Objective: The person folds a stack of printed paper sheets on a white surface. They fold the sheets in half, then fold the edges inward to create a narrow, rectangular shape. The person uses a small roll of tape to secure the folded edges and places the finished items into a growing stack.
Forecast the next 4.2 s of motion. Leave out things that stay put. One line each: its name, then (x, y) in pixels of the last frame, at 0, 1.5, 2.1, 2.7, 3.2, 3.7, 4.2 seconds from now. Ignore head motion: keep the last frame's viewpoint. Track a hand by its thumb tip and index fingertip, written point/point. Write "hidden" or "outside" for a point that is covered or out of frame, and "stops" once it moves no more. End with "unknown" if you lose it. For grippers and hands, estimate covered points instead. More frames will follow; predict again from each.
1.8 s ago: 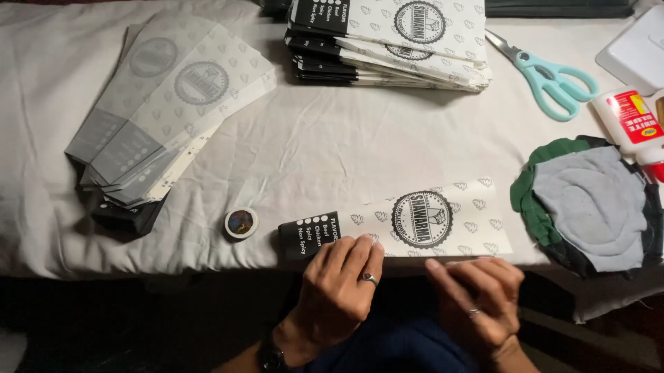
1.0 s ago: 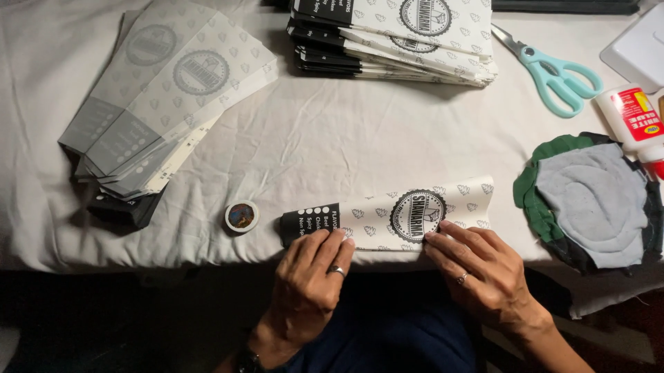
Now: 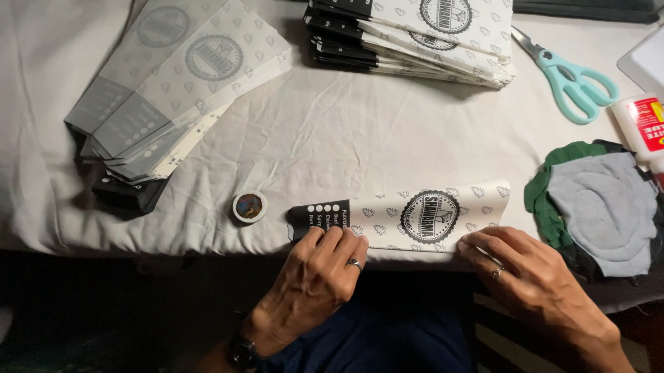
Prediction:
small round white container: (248, 207) hidden hidden (416, 204) (444, 184) (474, 163) (474, 163)
bundle of folded printed wrappers: (407, 219) (414, 213) (409, 217) (387, 225) stops
left hand: (342, 235)/(343, 264) (407, 261)/(379, 265) (363, 267)/(388, 266) (352, 245)/(388, 249) (354, 249)/(394, 243) (359, 250)/(397, 243) (407, 265)/(399, 247)
right hand: (471, 275)/(461, 247) (233, 225)/(229, 221) (262, 247)/(253, 226) (435, 213)/(420, 199) (399, 189)/(380, 180) (460, 267)/(460, 257) (465, 256)/(466, 255)

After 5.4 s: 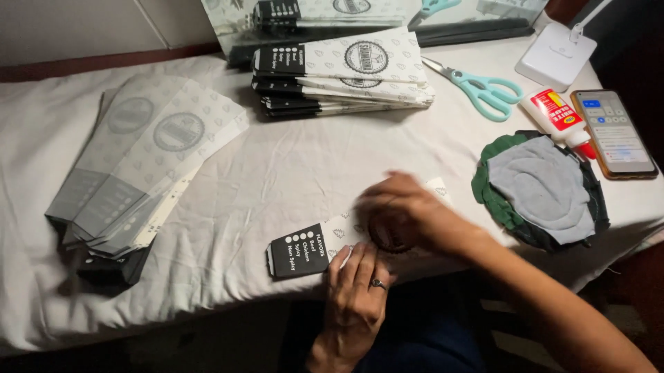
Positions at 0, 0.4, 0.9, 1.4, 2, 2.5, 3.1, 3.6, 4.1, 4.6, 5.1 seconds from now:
bundle of folded printed wrappers: (363, 234) (375, 220) (381, 217) (375, 235) (415, 263) (407, 236) (351, 200) (358, 193) (358, 193) (357, 193) (361, 214)
printed shawarma wrapper sheet: hidden hidden hidden hidden (360, 50) (365, 42) (348, 70) (347, 56) stops
left hand: (391, 270)/(382, 258) (375, 257)/(371, 238) (370, 227)/(359, 227) (373, 206)/(360, 204) (342, 27)/(333, 31) (391, 148)/(390, 125) (301, 74)/(298, 77) (305, 87)/(304, 84) (343, 116)/(331, 95) (341, 213)/(334, 215) (349, 192)/(345, 189)
right hand: (382, 217)/(358, 208) (468, 176)/(458, 154) (417, 232)/(416, 214) (384, 218)/(400, 220) (438, 289)/(431, 264) (430, 271)/(431, 259) (344, 177)/(356, 172) (337, 147)/(337, 98) (440, 124)/(438, 101) (401, 212)/(392, 195) (364, 192)/(364, 180)

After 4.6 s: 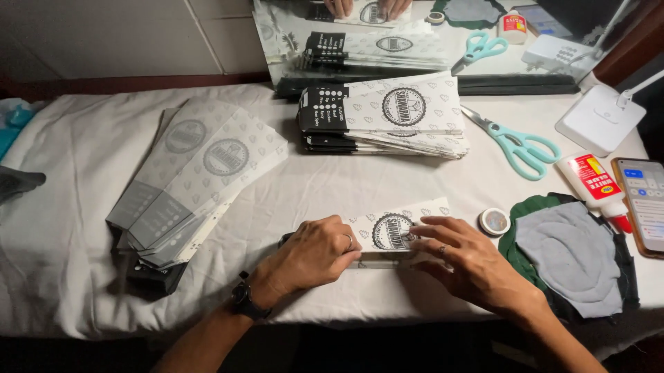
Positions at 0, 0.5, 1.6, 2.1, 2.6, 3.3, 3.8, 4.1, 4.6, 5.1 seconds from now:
bundle of folded printed wrappers: (376, 236) (378, 262) (425, 267) (387, 238) (391, 247) (421, 314) (403, 265) (392, 248) stops
printed shawarma wrapper sheet: hidden (385, 230) (391, 110) (391, 110) (391, 110) hidden hidden hidden hidden hidden
printed shawarma wrapper sheet: hidden hidden hidden hidden (393, 236) (396, 95) (377, 105) (400, 86) (393, 80) (397, 92)
left hand: (359, 254)/(351, 253) (369, 240)/(365, 236) (395, 159)/(389, 158) (371, 244)/(366, 244) (383, 265)/(375, 256) (351, 54)/(367, 55) (349, 64)/(347, 63) (369, 54)/(365, 52) (355, 102)/(364, 68) (374, 129)/(369, 87)
right hand: (416, 265)/(410, 248) (383, 246)/(384, 236) (438, 297)/(431, 284) (419, 240)/(404, 233) (404, 248)/(415, 247) (459, 343)/(456, 331) (442, 277)/(425, 256) (388, 166)/(380, 123) (376, 156)/(383, 114) (413, 127)/(410, 128)

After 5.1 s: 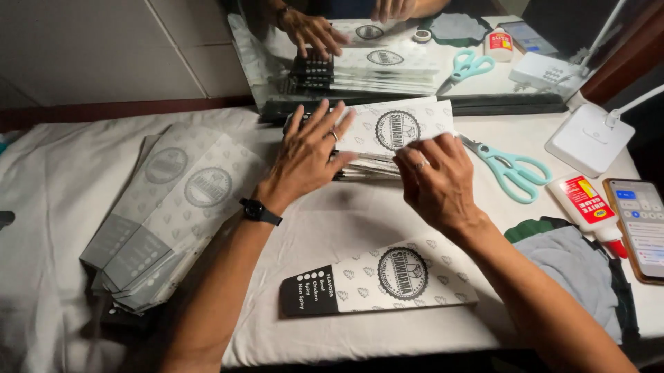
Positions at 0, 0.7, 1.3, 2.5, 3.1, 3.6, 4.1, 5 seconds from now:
bundle of folded printed wrappers: (380, 279) (380, 279) (380, 279) (385, 309) (427, 366) (418, 319) (397, 285) (402, 305)
printed shawarma wrapper sheet: (378, 130) (366, 127) (377, 143) (377, 143) hidden hidden hidden hidden
printed shawarma wrapper sheet: hidden hidden hidden (388, 284) (391, 115) (388, 152) stops
left hand: (360, 157)/(354, 113) (350, 138)/(342, 118) (353, 146)/(335, 103) (376, 294)/(369, 290) (345, 93)/(364, 94) (392, 162)/(380, 152) (379, 292)/(376, 296) (391, 310)/(387, 307)
right hand: (399, 155)/(396, 156) (374, 141)/(373, 119) (377, 171)/(381, 125) (392, 292)/(396, 283) outside (431, 354)/(413, 324) (414, 310)/(415, 296) (423, 315)/(429, 313)

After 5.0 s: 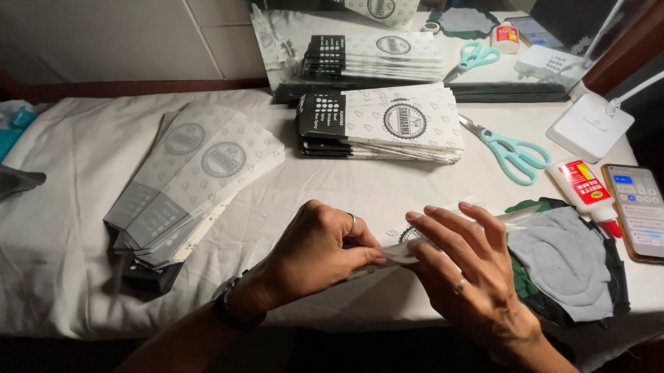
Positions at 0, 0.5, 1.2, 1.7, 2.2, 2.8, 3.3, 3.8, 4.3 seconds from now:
bundle of folded printed wrappers: (394, 254) (399, 262) (428, 314) (405, 262) (398, 285) (425, 293) (422, 270) (393, 236) (396, 251)
printed shawarma wrapper sheet: hidden (394, 227) (387, 114) (389, 114) (389, 114) hidden hidden hidden hidden
printed shawarma wrapper sheet: hidden hidden hidden hidden (399, 255) (393, 84) (380, 104) stops
left hand: (384, 255)/(381, 253) (376, 240)/(373, 237) (376, 123)/(351, 116) (388, 280)/(376, 255) (387, 272)/(381, 269) (359, 59)/(357, 55) (392, 182)/(388, 173) (375, 245)/(370, 243) (382, 252)/(376, 247)
right hand: (412, 252)/(417, 249) (421, 269)/(428, 278) (446, 330)/(430, 313) (432, 267)/(423, 265) (407, 263)/(418, 254) (423, 326)/(430, 329) (430, 294)/(421, 279) (430, 246)/(407, 243) (407, 245)/(418, 250)

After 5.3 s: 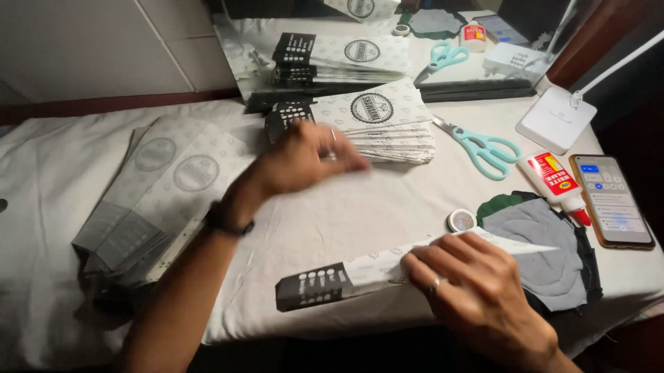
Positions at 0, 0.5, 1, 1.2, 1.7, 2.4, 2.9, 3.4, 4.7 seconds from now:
bundle of folded printed wrappers: (392, 269) (371, 274) (385, 293) (399, 298) (398, 275) (343, 106) (360, 111) (360, 117) (356, 122)
printed shawarma wrapper sheet: hidden (370, 253) (360, 178) (362, 98) (354, 117) hidden hidden hidden hidden
left hand: (365, 180)/(364, 173) (357, 264)/(352, 258) (320, 150)/(317, 151) (320, 84)/(304, 88) (335, 122)/(319, 127) (309, 97)/(313, 81) (327, 116)/(329, 104) (330, 129)/(330, 110) (214, 211)/(176, 178)
right hand: (420, 268)/(407, 261) (379, 261)/(382, 255) (410, 319)/(402, 301) (421, 354)/(422, 340) (429, 250)/(422, 237) (361, 110)/(355, 102) (347, 174)/(342, 159) (402, 173)/(411, 154) (380, 153)/(385, 128)

